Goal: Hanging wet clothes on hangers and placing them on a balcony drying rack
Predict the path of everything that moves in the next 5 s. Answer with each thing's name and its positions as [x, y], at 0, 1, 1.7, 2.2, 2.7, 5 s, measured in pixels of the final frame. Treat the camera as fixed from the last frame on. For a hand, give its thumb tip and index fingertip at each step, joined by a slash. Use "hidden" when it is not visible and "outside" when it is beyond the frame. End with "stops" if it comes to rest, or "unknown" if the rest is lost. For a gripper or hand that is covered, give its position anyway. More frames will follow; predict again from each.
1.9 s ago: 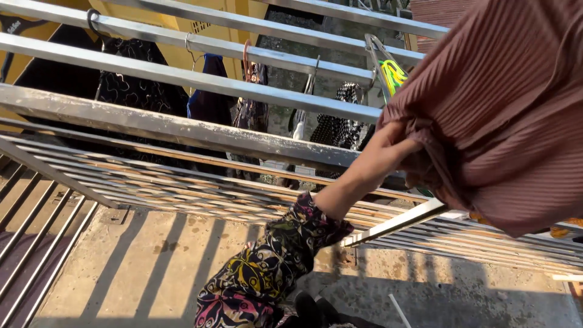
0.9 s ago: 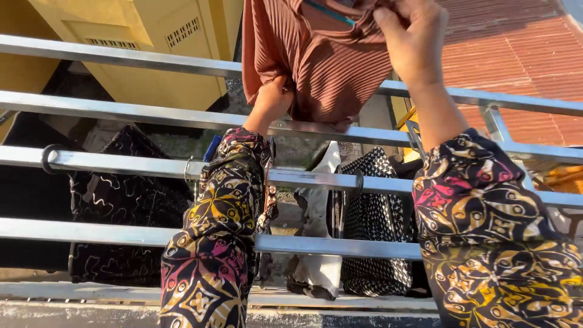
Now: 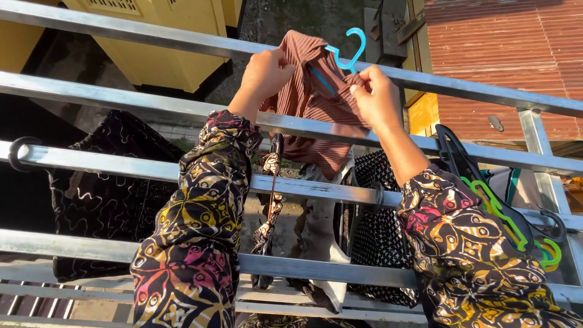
pinkish-brown ribbed top: [314, 105] [285, 124] [302, 155] [301, 139] [302, 135] hidden
light blue plastic hanger: [342, 64] [304, 94] [316, 91] [321, 87] [320, 79] [349, 107]
left hand: [288, 69]/[282, 73] [307, 105]/[308, 104] [312, 101]/[314, 100] [316, 93]/[311, 97] [317, 86]/[311, 88] [365, 180]/[376, 160]
right hand: [352, 88]/[357, 85] [300, 131]/[302, 126] [306, 136]/[310, 128] [318, 125]/[313, 126] [318, 114]/[315, 118] unknown

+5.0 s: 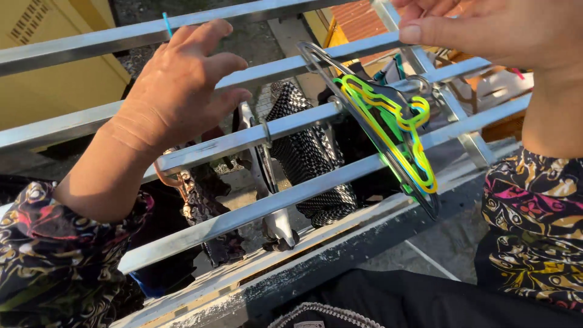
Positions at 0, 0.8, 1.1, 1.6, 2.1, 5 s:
left hand: [243, 98]/[241, 71] [452, 260]/[448, 243] outside outside outside outside

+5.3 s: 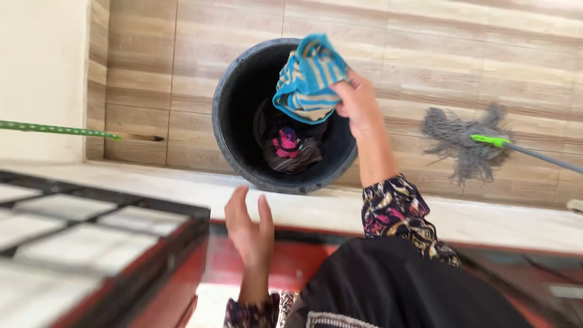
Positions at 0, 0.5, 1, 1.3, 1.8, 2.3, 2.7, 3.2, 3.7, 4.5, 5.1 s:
teal and beige striped shirt: [310, 80] outside outside hidden hidden hidden outside outside outside outside outside
left hand: [260, 198]/[245, 188] outside unknown
right hand: [329, 82]/[326, 76] outside outside unknown

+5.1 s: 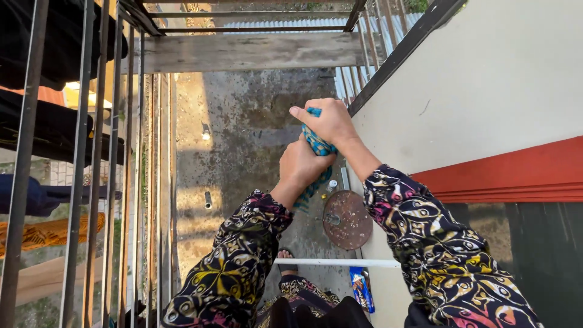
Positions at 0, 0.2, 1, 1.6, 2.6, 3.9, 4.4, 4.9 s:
teal and beige striped shirt: [316, 144] [320, 139] [290, 132] outside outside outside outside [182, 297]
left hand: [339, 159]/[309, 144] [340, 153]/[313, 139] [253, 153]/[249, 129] outside unknown
right hand: [293, 111]/[306, 119] [304, 106]/[309, 113] [347, 95]/[357, 80] unknown

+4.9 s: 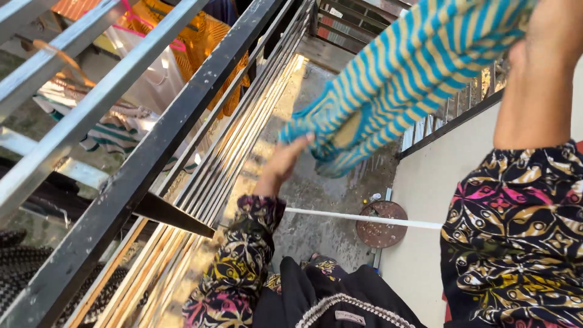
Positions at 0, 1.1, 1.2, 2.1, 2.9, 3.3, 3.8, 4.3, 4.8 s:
teal and beige striped shirt: [401, 82] [326, 162] [327, 163] [266, 243] outside outside outside outside outside
left hand: [335, 126]/[313, 124] [299, 139]/[281, 133] [280, 158]/[263, 160] [217, 305]/[218, 313] outside outside outside outside outside
right hand: outside [364, 102]/[378, 92] [358, 101]/[375, 93] [311, 161]/[305, 152] outside outside outside [163, 304]/[144, 301] outside

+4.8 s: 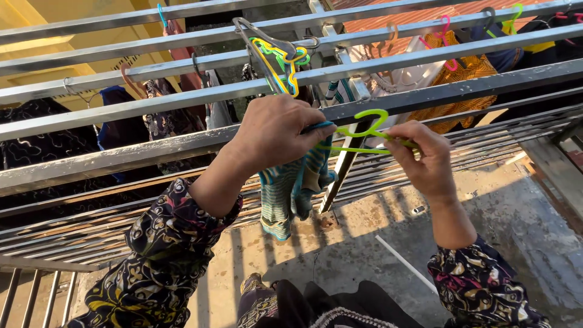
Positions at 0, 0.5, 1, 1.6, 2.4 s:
teal and beige striped shirt: [291, 182] [333, 201] [333, 204] [335, 206] [363, 228]
lime green plastic hanger: [360, 138] [385, 156] [412, 154] [358, 162] [382, 191]
left hand: [330, 126]/[326, 127] [355, 149]/[349, 138] [378, 145]/[373, 139] [336, 164]/[331, 156] [352, 194]/[350, 192]
right hand: [385, 140]/[385, 133] [423, 155]/[440, 131] [361, 176]/[360, 168] [399, 162]/[404, 159] [402, 173]/[407, 175]

